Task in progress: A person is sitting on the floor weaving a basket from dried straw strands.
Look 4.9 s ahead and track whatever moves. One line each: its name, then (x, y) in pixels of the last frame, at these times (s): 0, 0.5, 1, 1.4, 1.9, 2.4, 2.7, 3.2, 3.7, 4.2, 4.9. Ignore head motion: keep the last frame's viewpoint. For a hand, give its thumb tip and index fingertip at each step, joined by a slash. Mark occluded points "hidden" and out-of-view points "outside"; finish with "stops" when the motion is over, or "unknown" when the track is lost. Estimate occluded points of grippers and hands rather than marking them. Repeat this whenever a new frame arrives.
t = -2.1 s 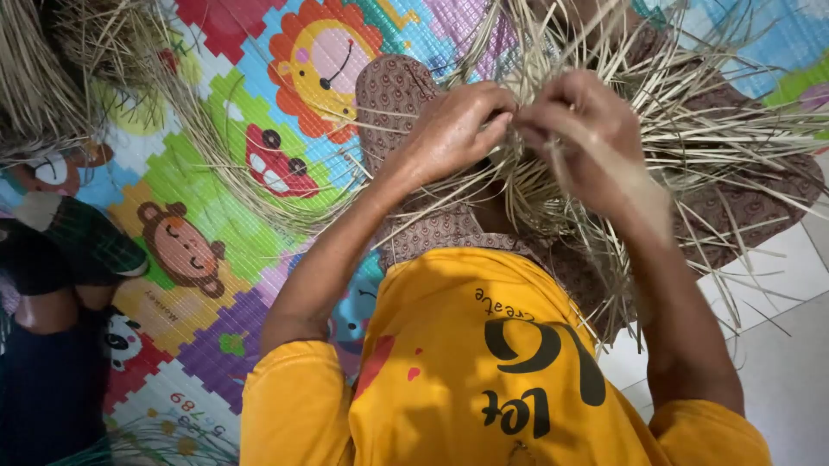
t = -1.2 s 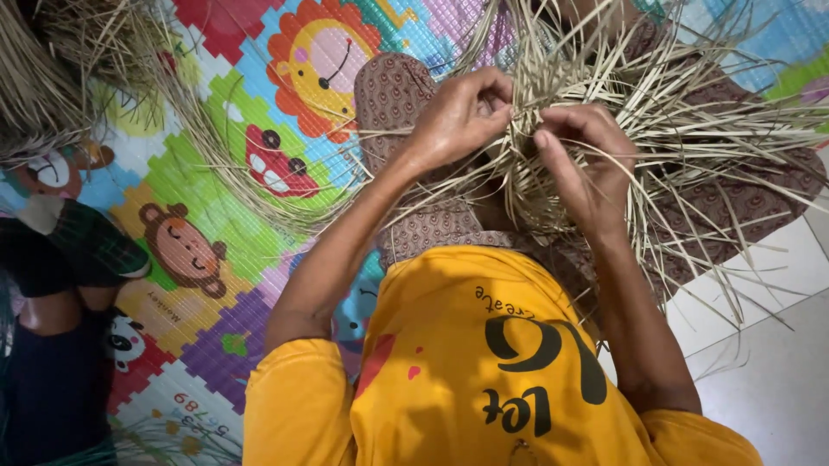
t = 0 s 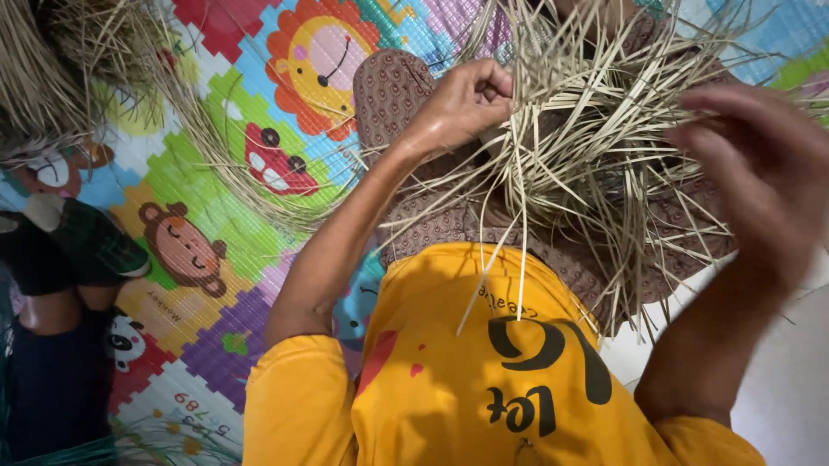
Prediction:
left hand: (506, 111)/(502, 99) (507, 113)/(502, 100) (509, 109)/(507, 100) (516, 108)/(504, 102) (515, 103)/(512, 104) (516, 102)/(500, 122) (517, 106)/(509, 120) (515, 109)/(507, 121) (517, 111)/(509, 114) (513, 106)/(517, 97) (524, 98)/(507, 94)
right hand: (689, 138)/(687, 99) (551, 94)/(546, 74) (557, 109)/(564, 103) (524, 104)/(530, 79) (526, 98)/(539, 101) (571, 165)/(556, 107) outside/(733, 128) (553, 147)/(547, 99) (531, 118)/(530, 122) (530, 67)/(533, 69) (501, 145)/(535, 160)

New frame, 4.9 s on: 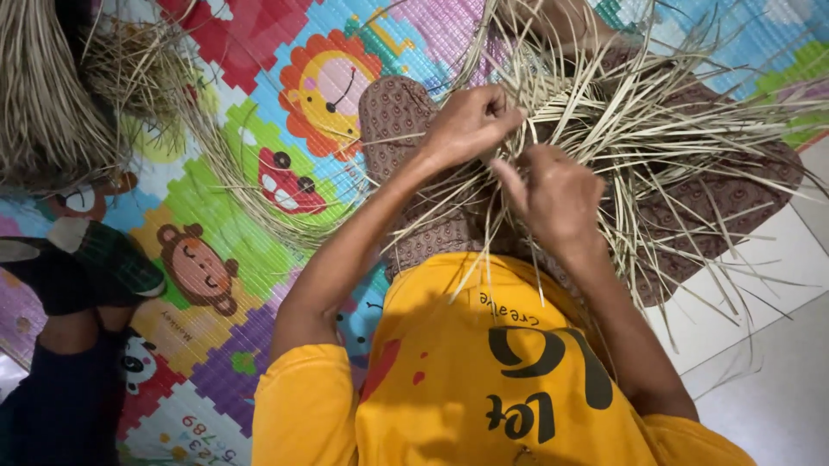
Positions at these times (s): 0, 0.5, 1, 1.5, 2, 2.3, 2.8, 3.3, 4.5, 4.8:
left hand: (519, 116)/(503, 113) (513, 115)/(491, 124) (525, 116)/(504, 95) (524, 134)/(511, 102) (536, 130)/(517, 99) (499, 125)/(492, 127) (502, 124)/(470, 126) (502, 120)/(499, 120) (496, 124)/(494, 126) (500, 125)/(495, 128)
right hand: (498, 159)/(532, 173) (533, 288)/(536, 287) (592, 149)/(588, 155) (541, 143)/(541, 142) (536, 162)/(542, 162) (446, 159)/(433, 130) (433, 163)/(407, 139) (444, 200)/(383, 161) (528, 146)/(526, 148) (516, 164)/(505, 178)

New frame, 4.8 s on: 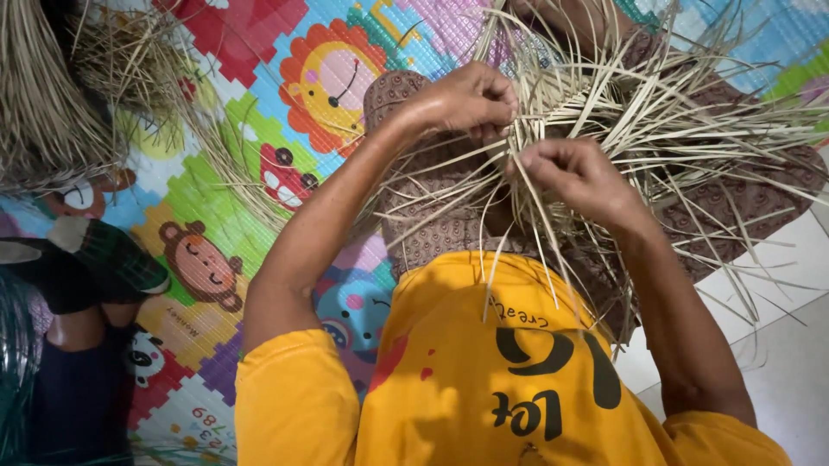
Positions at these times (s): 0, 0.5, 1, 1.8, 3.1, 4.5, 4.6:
left hand: (509, 121)/(504, 124) (507, 125)/(507, 125) (509, 135)/(509, 112) (513, 122)/(504, 123) (509, 120)/(510, 118) (505, 116)/(509, 101) (507, 118)/(505, 120)
right hand: (525, 162)/(513, 176) (524, 145)/(544, 152) (553, 166)/(555, 148) (535, 109)/(536, 106) (524, 108)/(525, 112) (514, 131)/(500, 118) (516, 119)/(510, 108)

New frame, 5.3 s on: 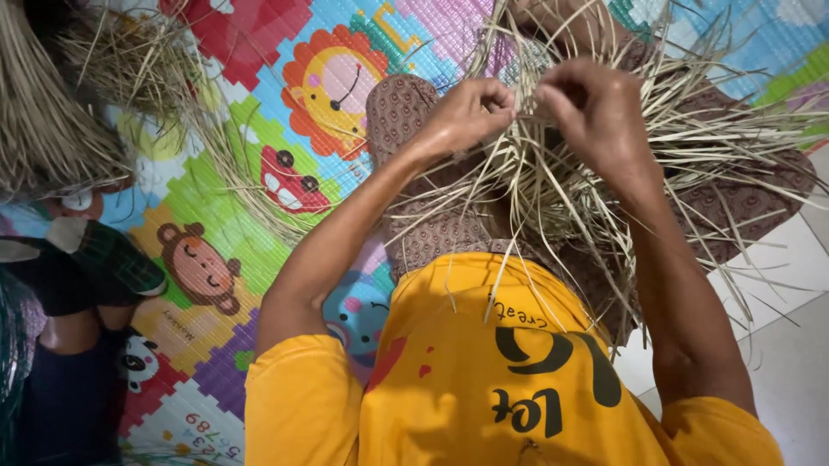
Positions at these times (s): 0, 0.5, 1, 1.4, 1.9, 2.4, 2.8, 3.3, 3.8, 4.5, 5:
right hand: (548, 93)/(546, 89) (519, 129)/(522, 126) (522, 140)/(513, 142) (534, 141)/(544, 130) (522, 120)/(525, 117) (540, 75)/(551, 79) (537, 94)/(532, 88) (525, 147)/(527, 141) (547, 115)/(551, 115) (522, 92)/(526, 94) (537, 140)/(564, 129)

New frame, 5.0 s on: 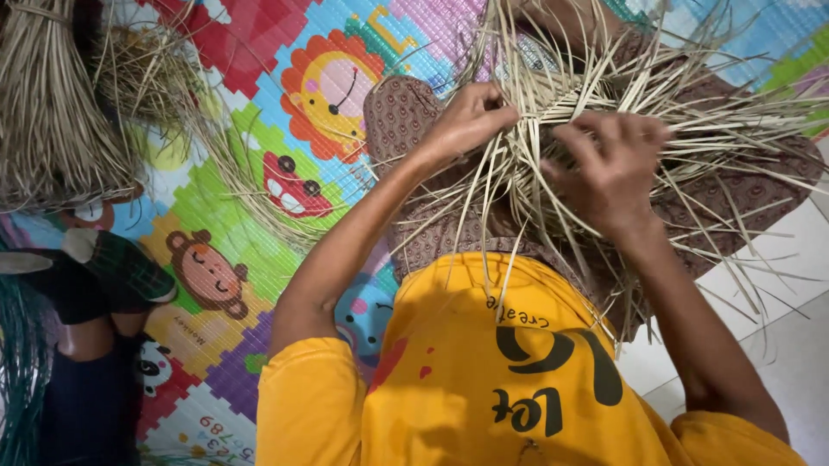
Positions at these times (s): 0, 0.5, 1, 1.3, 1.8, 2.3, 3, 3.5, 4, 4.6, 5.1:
partly woven straw basket: (552, 129) (553, 131) (554, 136) (552, 137) (556, 137) (558, 138) (559, 140) (564, 142) (559, 142) (558, 146) (555, 140)
left hand: (515, 117)/(506, 118) (512, 120)/(508, 117) (517, 124)/(510, 115) (519, 128)/(514, 126) (515, 118)/(507, 128) (526, 118)/(529, 100) (525, 118)/(532, 94) (538, 115)/(518, 117) (523, 122)/(534, 97) (538, 120)/(532, 109) (521, 113)/(538, 104)
right hand: (534, 142)/(561, 129) (528, 124)/(530, 120) (536, 119)/(543, 84) (530, 127)/(533, 128) (536, 120)/(539, 115) (543, 110)/(547, 107) (549, 106)/(535, 97) (545, 113)/(550, 113) (553, 92)/(549, 91) (552, 119)/(544, 101) (578, 70)/(582, 61)

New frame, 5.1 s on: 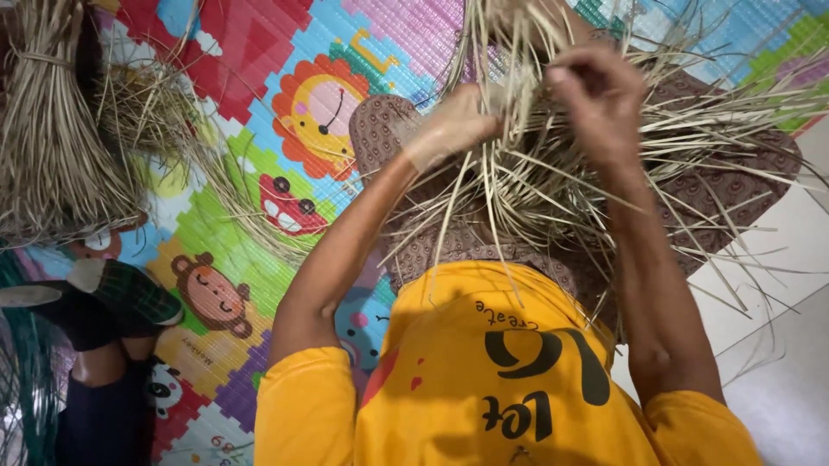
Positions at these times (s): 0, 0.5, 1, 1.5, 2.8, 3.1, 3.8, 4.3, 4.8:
partly woven straw basket: (536, 142) (546, 140) (551, 140) (546, 137) (523, 132) (519, 132) (511, 136) stops
left hand: (501, 119)/(519, 109) (525, 127)/(524, 109) (475, 9)/(508, 52) (486, 116)/(487, 107) (495, 127)/(492, 106) (473, 118)/(462, 101) (485, 158)/(477, 157) stops
right hand: (552, 75)/(554, 66) (530, 149)/(495, 144) (592, 194)/(579, 181) (572, 187)/(594, 167) (555, 180)/(568, 170) (545, 179)/(550, 183) (497, 148)/(491, 140) (498, 152)/(500, 155) (501, 148)/(500, 146)

